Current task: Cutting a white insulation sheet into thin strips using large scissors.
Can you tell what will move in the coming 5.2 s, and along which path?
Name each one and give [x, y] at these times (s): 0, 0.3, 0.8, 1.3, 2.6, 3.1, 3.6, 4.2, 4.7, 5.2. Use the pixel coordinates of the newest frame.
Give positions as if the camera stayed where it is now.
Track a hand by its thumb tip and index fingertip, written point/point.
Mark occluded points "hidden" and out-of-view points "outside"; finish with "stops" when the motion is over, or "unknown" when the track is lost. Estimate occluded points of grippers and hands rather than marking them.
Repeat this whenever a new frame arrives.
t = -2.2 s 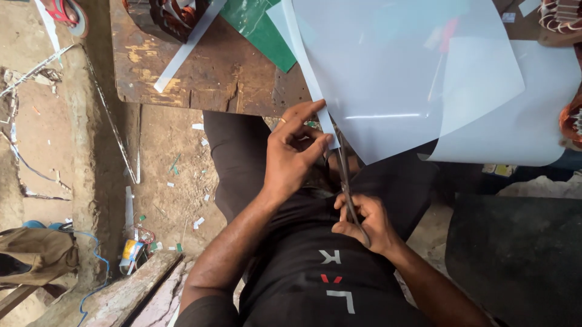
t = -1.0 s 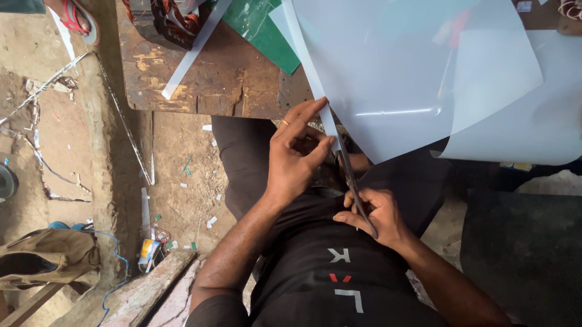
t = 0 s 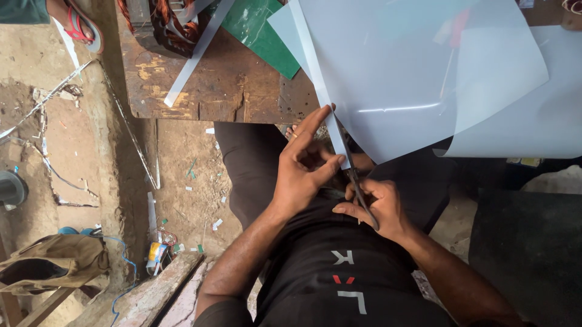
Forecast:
large metal scissors: [352, 172] [354, 173] [355, 167] [355, 159] [428, 170] [367, 206] [359, 205] [356, 202] [356, 199] [354, 191]
white insulation sheet: [411, 65] [411, 65] [411, 65] [411, 65] [394, 65] [384, 72] [387, 85] [384, 81] [386, 79] [387, 74]
left hand: [341, 162]/[326, 108] [351, 172]/[333, 112] [341, 149]/[331, 98] [340, 149]/[326, 97] [361, 150]/[366, 146] [336, 150]/[326, 136] [334, 167]/[327, 135] [336, 174]/[323, 132] stops
right hand: [337, 209]/[350, 199] [338, 209]/[353, 198] [340, 208]/[353, 198] [339, 202]/[352, 194] [377, 197]/[386, 180] [365, 257]/[371, 260] [351, 250]/[357, 230] [347, 246]/[357, 230] [348, 240]/[361, 233] [347, 233]/[360, 228]

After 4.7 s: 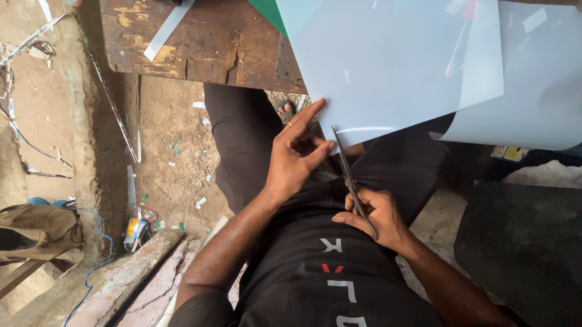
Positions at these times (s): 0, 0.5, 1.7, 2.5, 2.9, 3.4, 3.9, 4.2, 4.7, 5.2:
large metal scissors: [348, 177] [347, 168] [341, 158] [337, 143] [338, 135] [334, 125] [335, 120] [335, 119] [329, 101] [327, 99]
white insulation sheet: [393, 45] [394, 40] [391, 38] [393, 34] [397, 34] [394, 33] [404, 42] [407, 40] [405, 35] [408, 33]
thin white insulation strip: hidden hidden [323, 119] [320, 105] [321, 97] [315, 83] [320, 78] [320, 76] [315, 74] [314, 74]
left hand: [332, 148]/[322, 102] [334, 149]/[322, 101] [328, 138]/[314, 92] [321, 114]/[306, 66] [324, 106]/[308, 50] [317, 90]/[299, 36] [325, 99]/[307, 42] [324, 91]/[304, 34] [311, 70]/[291, 9] [311, 73]/[291, 11]
right hand: [337, 219]/[351, 212] [337, 211]/[351, 207] [329, 199]/[342, 197] [322, 185]/[336, 187] [325, 179]/[334, 182] [320, 169]/[332, 175] [321, 165]/[334, 169] [321, 166]/[336, 172] [316, 151]/[328, 155] [313, 145]/[326, 148]

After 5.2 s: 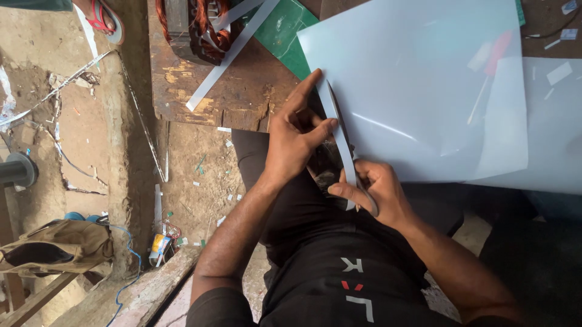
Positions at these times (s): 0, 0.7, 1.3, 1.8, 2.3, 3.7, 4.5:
large metal scissors: [346, 145] [348, 140] [347, 136] [347, 135] [347, 130] [450, 98] [449, 99]
white insulation sheet: [423, 93] [423, 90] [424, 94] [424, 100] [426, 105] [462, 107] [462, 107]
thin white insulation strip: [336, 125] [336, 120] [339, 123] [339, 124] [340, 125] [346, 6] [265, 17]
left hand: [333, 124]/[316, 71] [329, 104]/[310, 53] [333, 112]/[315, 61] [334, 117]/[311, 59] [336, 125]/[312, 60] [312, 21]/outside [370, 23]/outside
right hand: [333, 188]/[344, 190] [332, 185]/[344, 186] [330, 178]/[342, 179] [332, 179]/[342, 176] [329, 178]/[338, 172] [405, 138]/[397, 118] [413, 139]/[399, 118]

